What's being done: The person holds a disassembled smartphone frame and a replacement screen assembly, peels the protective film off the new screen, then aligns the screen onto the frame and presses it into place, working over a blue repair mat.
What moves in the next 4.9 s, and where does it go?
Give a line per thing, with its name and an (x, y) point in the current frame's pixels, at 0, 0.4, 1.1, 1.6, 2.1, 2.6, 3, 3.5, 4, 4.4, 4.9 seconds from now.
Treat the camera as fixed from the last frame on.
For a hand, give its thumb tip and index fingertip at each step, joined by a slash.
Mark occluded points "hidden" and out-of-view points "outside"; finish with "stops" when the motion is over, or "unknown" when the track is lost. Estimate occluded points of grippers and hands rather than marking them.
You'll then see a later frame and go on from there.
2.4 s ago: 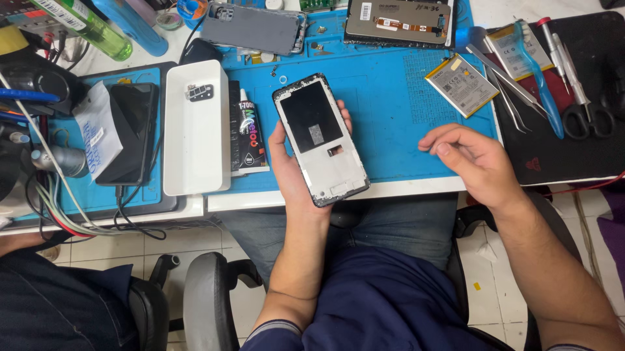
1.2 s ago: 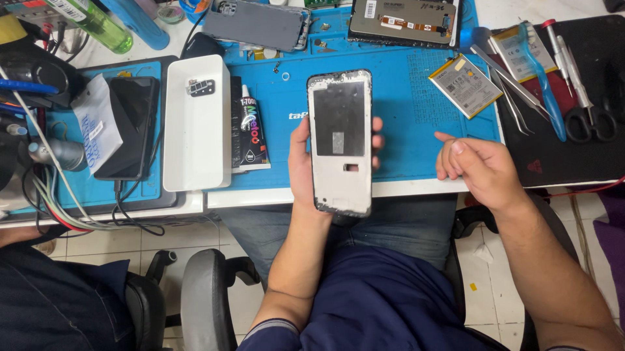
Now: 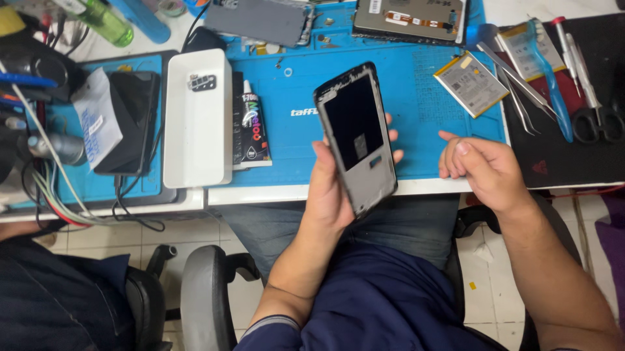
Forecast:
disassembled smartphone frame: (355, 140) (367, 134) (308, 121) (319, 124) (320, 124) (312, 125) (316, 122) (321, 120) (309, 119) (306, 118) (296, 116)
replacement screen assembly with orange flex cable: (408, 17) (408, 17) (408, 17) (408, 17) (408, 17) (408, 17) (408, 17) (404, 17) outside outside outside
left hand: (313, 143)/(364, 105) (352, 152)/(360, 100) (260, 120)/(309, 85) (286, 116)/(325, 89) (280, 116)/(329, 93) (277, 118)/(317, 90) (279, 114)/(322, 87) (282, 114)/(325, 90) (270, 113)/(313, 87) (267, 111)/(309, 86) (258, 112)/(299, 86)
right hand: (461, 145)/(463, 173) (471, 142)/(470, 170) (464, 143)/(464, 172) (469, 115)/(504, 83) (460, 113)/(495, 68) (467, 119)/(494, 70) (453, 56)/(460, 6) (421, 56)/outside outside outside (417, 6)/outside

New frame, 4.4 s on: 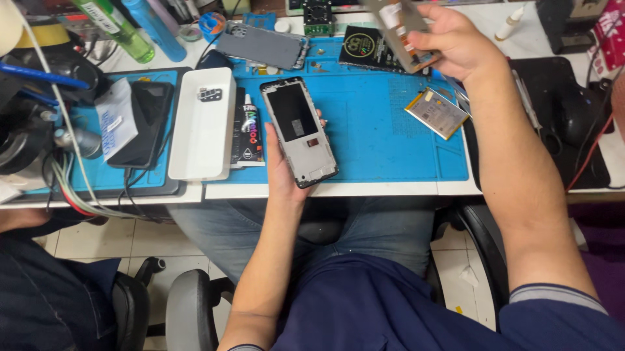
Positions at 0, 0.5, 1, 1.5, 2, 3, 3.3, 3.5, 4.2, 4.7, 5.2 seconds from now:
disassembled smartphone frame: (299, 132) (290, 130) (294, 89) (330, 112) (334, 130) (311, 130) (326, 144) (325, 139) (309, 130) (318, 128) (315, 142)
replacement screen assembly with orange flex cable: (400, 29) (394, 31) (421, 17) (425, 25) (411, 51) (399, 49) stops
left hand: (265, 124)/(303, 104) (256, 124)/(294, 104) (235, 83)/(302, 51) (281, 102)/(338, 88) (285, 117)/(344, 108) (262, 139)/(328, 110) (273, 140)/(346, 124) (272, 139)/(346, 116) (258, 131)/(327, 107) (267, 131)/(335, 109) (280, 184)/(327, 117)
right hand: (408, 34)/(397, 5) (396, 44)/(391, 10) outside (449, 11)/(413, 1) (430, 54)/(430, 34) (444, 192)/(439, 149) (471, 193)/(469, 161) (447, 192)/(441, 169) (510, 110)/(515, 95) (516, 97)/(519, 86) (348, 224)/(349, 144)

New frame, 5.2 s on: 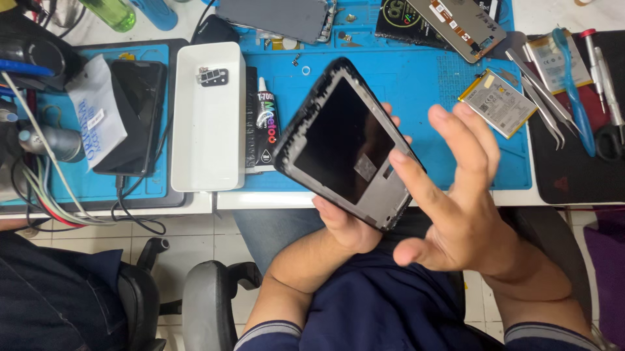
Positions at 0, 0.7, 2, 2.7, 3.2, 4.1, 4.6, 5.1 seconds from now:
disassembled smartphone frame: (350, 144) (335, 147) (322, 128) (272, 95) (327, 108) (374, 116) (368, 114) (348, 110)
silver phone battery with yellow edges: (498, 102) (498, 102) (498, 102) (498, 102) (498, 102) (499, 102) (492, 105) (507, 80)
left hand: (310, 202)/(360, 109) (299, 211)/(337, 114) (266, 160)/(328, 93) (223, 118)/(274, 63) (271, 104)/(348, 69) (313, 100)/(390, 79) (312, 99)/(383, 75) (294, 99)/(364, 73)
right hand: (398, 256)/(395, 151) (411, 235)/(406, 157) (476, 227)/(516, 206) outside (548, 35)/(542, 28) (471, 114)/(490, 64) (465, 121)/(480, 68) (499, 66)/outside

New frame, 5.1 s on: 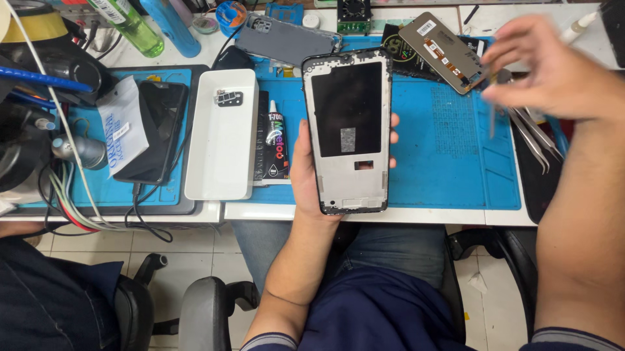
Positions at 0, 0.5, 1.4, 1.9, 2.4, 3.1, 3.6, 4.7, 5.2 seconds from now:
disassembled smartphone frame: (350, 132) (329, 127) (314, 126) (332, 128) (338, 129) (391, 154) (395, 159) (427, 184) (429, 187)
silver phone battery with yellow edges: (493, 109) (557, 89) (551, 90) stops
blue toothbrush: (557, 132) (557, 132) (565, 125) (584, 111) stops
left hand: (301, 120)/(365, 99) (281, 119)/(348, 96) (267, 122)/(329, 92) (286, 119)/(352, 96) (291, 119)/(357, 93) (337, 130)/(410, 128) (344, 127)/(416, 131) (360, 155)/(452, 154) (375, 167)/(433, 150)
right hand: (489, 98)/(500, 40) (524, 78)/(584, 22) (526, 62)/(534, 59) (513, 88)/(551, 37) (507, 46)/(520, 45) (452, 91)/(478, 31) (452, 93)/(470, 30) (449, 95)/(481, 35) (445, 94)/(480, 36)

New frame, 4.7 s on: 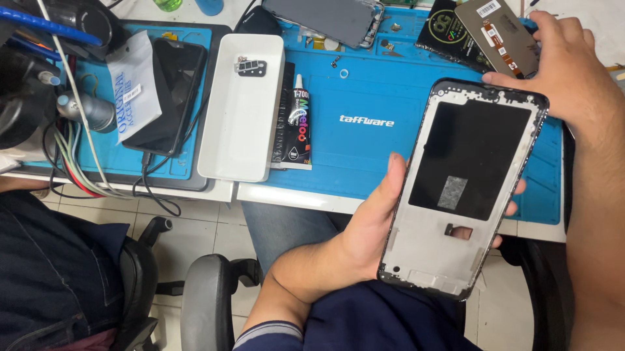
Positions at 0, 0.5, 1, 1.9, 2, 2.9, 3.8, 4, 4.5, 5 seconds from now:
disassembled smartphone frame: (461, 187) (463, 191) (473, 197) (453, 193) (451, 196) (460, 200) (454, 187) (452, 188) (452, 191) (453, 186)
left hand: (391, 148)/(493, 156) (407, 164)/(471, 150) (425, 179)/(477, 155) (397, 147)/(473, 167) (395, 150)/(471, 173) (415, 164)/(465, 169) (429, 153)/(472, 152) (418, 150)/(472, 156) (422, 150)/(467, 164) (424, 149)/(468, 152)
right hand: (486, 86)/(535, 20) (483, 85)/(534, 20) (477, 85)/(527, 15) (475, 86)/(526, 18) (474, 87)/(525, 18) (571, 61)/(531, 47) (505, 124)/(503, 120) (551, 93)/(525, 101) (520, 120)/(505, 121) (514, 120)/(507, 120)

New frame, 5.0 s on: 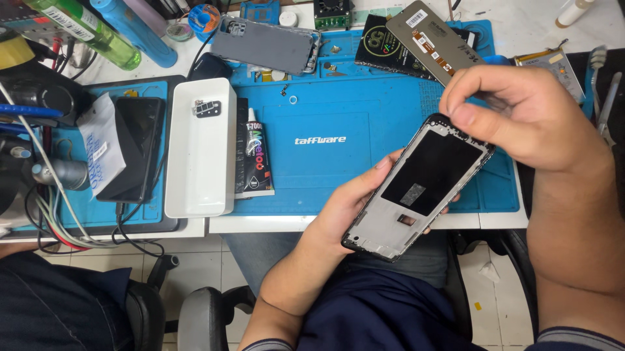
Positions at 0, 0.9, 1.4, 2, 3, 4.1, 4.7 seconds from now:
disassembled smartphone frame: (418, 187) (308, 140) (332, 152) (342, 178) (320, 157) (306, 143) (294, 144)
replacement screen assembly with orange flex cable: (433, 44) (433, 44) (433, 44) (433, 44) (433, 44) (457, 24) (411, 93)
left hand: (383, 156)/(428, 152) (258, 119)/(319, 96) (284, 118)/(351, 116) (297, 142)/(364, 142) (277, 133)/(338, 116) (254, 135)/(321, 103) (242, 136)/(308, 103)
right hand: (458, 117)/(453, 117) (507, 259)/(487, 249) (459, 331)/(438, 344) (389, 105)/(374, 74) (487, 21)/(504, 13) (487, 8)/outside (515, 77)/(449, 37)

